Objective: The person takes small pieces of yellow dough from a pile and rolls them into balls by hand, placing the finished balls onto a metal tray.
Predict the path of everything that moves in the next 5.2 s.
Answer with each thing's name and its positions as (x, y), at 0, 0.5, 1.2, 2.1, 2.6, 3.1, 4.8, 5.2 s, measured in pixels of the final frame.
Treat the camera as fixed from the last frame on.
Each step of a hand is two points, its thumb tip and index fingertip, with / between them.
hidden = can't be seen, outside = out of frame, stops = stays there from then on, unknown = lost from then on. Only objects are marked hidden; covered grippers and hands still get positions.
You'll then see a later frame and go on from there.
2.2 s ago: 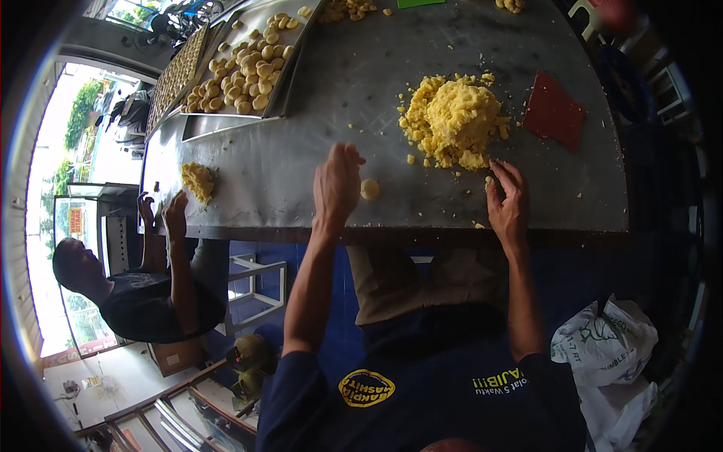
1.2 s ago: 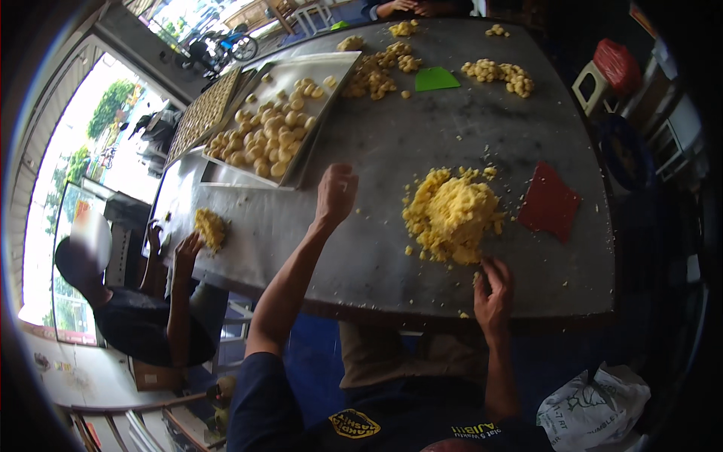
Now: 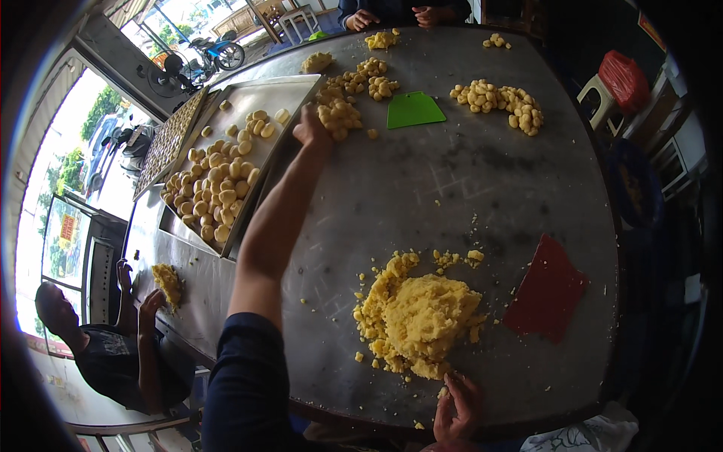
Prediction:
bunch of small dough pieces: (337, 116) (337, 115) (344, 119) (334, 127) (319, 207) (251, 320) stops
small clump of dough pieces: hidden hidden hidden hidden (356, 134) (355, 129) (260, 246) (312, 217)
left hand: (318, 105)/(307, 115) (297, 113)/(291, 107) (348, 94)/(335, 92) (353, 106)/(334, 108) (322, 168)/(318, 172) (359, 142)/(335, 111) (270, 265)/(263, 244) (319, 209)/(301, 193)
right hand: (447, 396)/(447, 377) (445, 395)/(449, 378) (451, 402)/(449, 385) (449, 403)/(446, 384) (450, 399)/(446, 383) (449, 399)/(445, 383) (452, 382)/(448, 368) (451, 377)/(446, 366)

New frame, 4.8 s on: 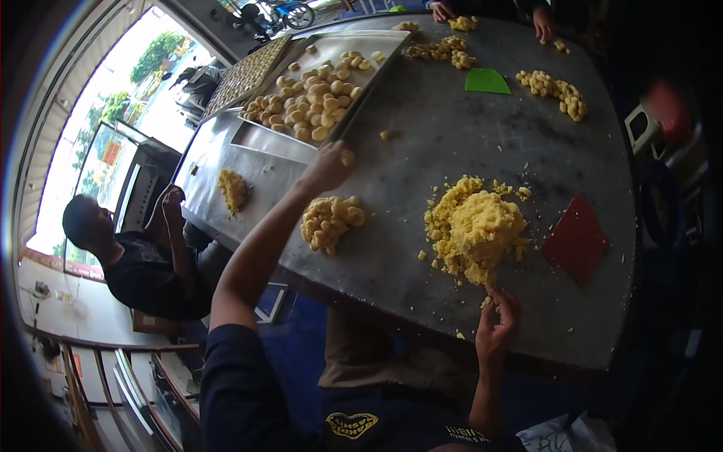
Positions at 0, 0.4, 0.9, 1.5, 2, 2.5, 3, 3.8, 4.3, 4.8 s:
small clump of dough pieces: (347, 158) (397, 144) (392, 177) (383, 225) (380, 194) (408, 203) (374, 193) stops
left hand: (348, 180)/(345, 162) (402, 141)/(387, 127) (377, 211)/(383, 200) (376, 224)/(382, 217) (397, 224)/(388, 208) (408, 212)/(406, 198) (381, 208)/(377, 204) (383, 218)/(386, 211) (397, 239)/(391, 229) (416, 222)/(412, 213)
right hand: (493, 306)/(493, 289) (491, 302)/(490, 289) (485, 284)/(495, 276) (500, 249)/(534, 204) (506, 231)/(524, 208) (488, 279)/(502, 257) (506, 272)/(514, 252) (495, 286)/(509, 265) (513, 295)/(517, 269) (530, 275)/(526, 260)

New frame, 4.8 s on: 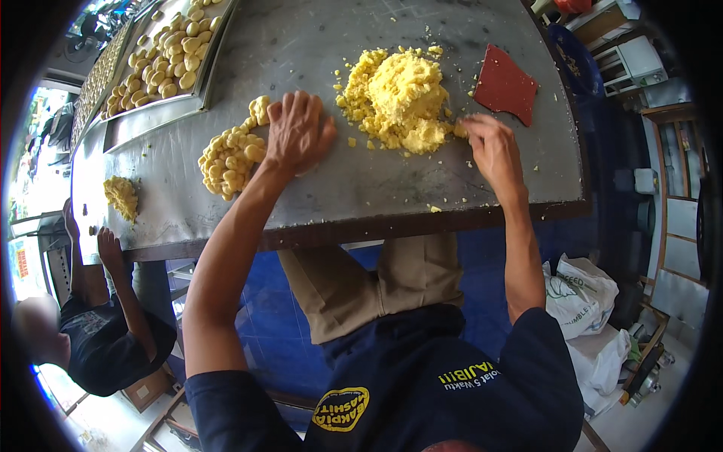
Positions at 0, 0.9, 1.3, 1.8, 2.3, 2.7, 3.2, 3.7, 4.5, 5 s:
small yellow dough piece: hidden (308, 159) (299, 164) (301, 163) (302, 164) (300, 162) (300, 163) (393, 153) (365, 177) (358, 169)
left hand: (325, 117)/(316, 110) (297, 155)/(291, 153) (296, 157)/(293, 152) (293, 154)/(293, 154) (295, 155)/(294, 154) (300, 156)/(296, 153) (296, 156)/(297, 153) (378, 148)/(380, 149) (384, 186)/(377, 169) (384, 174)/(366, 161)
right hand: (472, 127)/(462, 114) (454, 138)/(448, 117) (473, 164)/(462, 139) (452, 180)/(431, 168) (454, 209)/(432, 202) (478, 178)/(461, 166) (473, 171)/(457, 154) (402, 170)/(394, 147) (367, 179)/(362, 145) (435, 137)/(433, 124)

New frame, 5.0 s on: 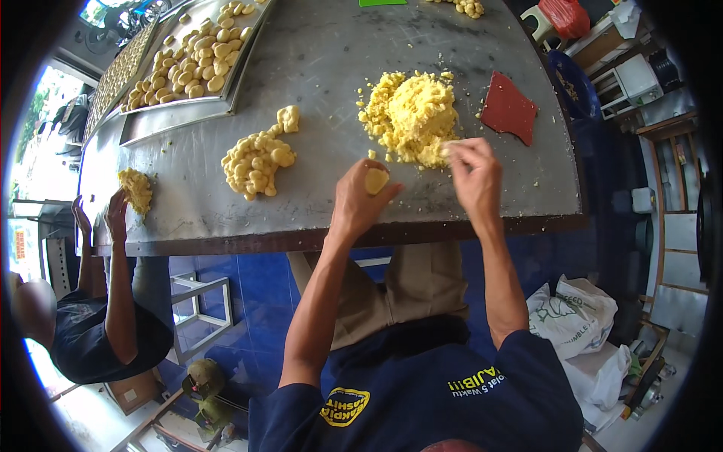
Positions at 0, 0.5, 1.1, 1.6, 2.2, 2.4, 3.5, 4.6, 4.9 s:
small yellow dough piece: (376, 180) (380, 182) hidden hidden (343, 183) (343, 183) hidden hidden hidden
left hand: (400, 186)/(383, 174) (404, 188)/(387, 176) (387, 167)/(386, 180) (363, 178)/(362, 181) (334, 138)/(326, 147) (340, 129)/(335, 131) (330, 186)/(322, 175) (326, 182)/(315, 176) (322, 180)/(318, 177)
right hand: (447, 154)/(445, 142) (449, 159)/(442, 147) (443, 153)/(447, 131) (447, 155)/(446, 133) (440, 168)/(440, 149) (444, 170)/(445, 146) (464, 172)/(459, 151) (453, 186)/(439, 173) (401, 204)/(382, 200)

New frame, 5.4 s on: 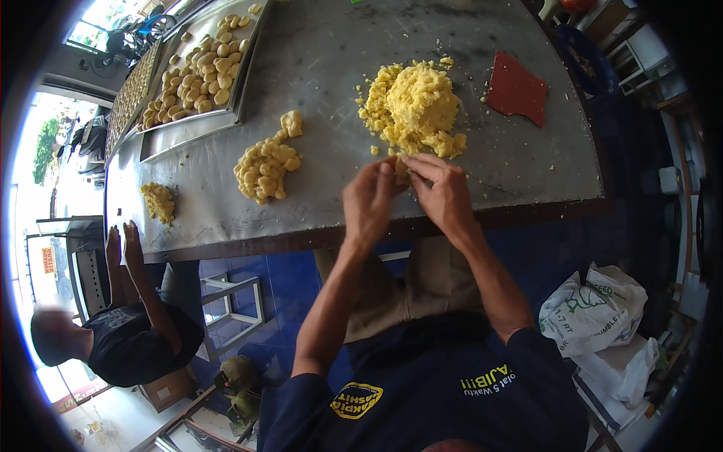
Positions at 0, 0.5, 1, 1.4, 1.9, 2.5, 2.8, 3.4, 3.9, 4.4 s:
small yellow dough piece: (398, 169) (381, 175) (393, 171) (354, 168) (354, 181) (352, 183) (266, 134) hidden hidden hidden
small yellow dough piece: hidden hidden hidden hidden hidden hidden hidden (276, 146) (342, 202) (342, 198)
left hand: (386, 166)/(388, 161) (395, 183)/(383, 170) (394, 175)/(389, 172) (357, 163)/(370, 169) (350, 177)/(349, 172) (346, 147)/(346, 144) (277, 157)/(265, 141) (298, 139)/(289, 132) (332, 185)/(330, 173) (353, 207)/(354, 200)
right hand: (410, 177)/(402, 157) (388, 184)/(378, 172) (412, 161)/(407, 133) (462, 159)/(458, 143) (465, 153)/(456, 133) (469, 140)/(464, 125) (461, 154)/(453, 128) (474, 163)/(466, 140) (471, 152)/(462, 132) (465, 176)/(453, 157)

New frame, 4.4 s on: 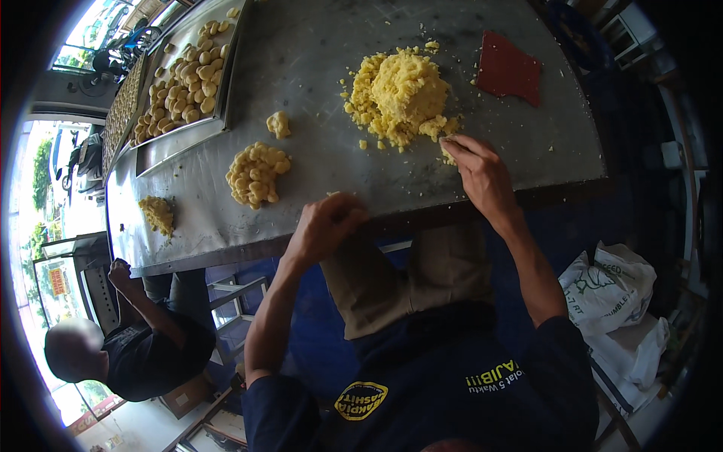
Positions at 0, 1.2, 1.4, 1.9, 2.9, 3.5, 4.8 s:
small yellow dough piece: (334, 195) hidden hidden (347, 186) (384, 180) hidden (349, 174)
left hand: (346, 204)/(347, 197) (343, 150)/(333, 145) (340, 150)/(325, 142) (335, 178)/(332, 174) (397, 187)/(384, 168) (375, 154)/(379, 167) (332, 125)/(331, 126)
right hand: (459, 163)/(445, 144) (448, 167)/(431, 151) (454, 162)/(436, 143) (469, 116)/(452, 98) (389, 188)/(382, 176) (436, 134)/(428, 118) (446, 143)/(444, 131)

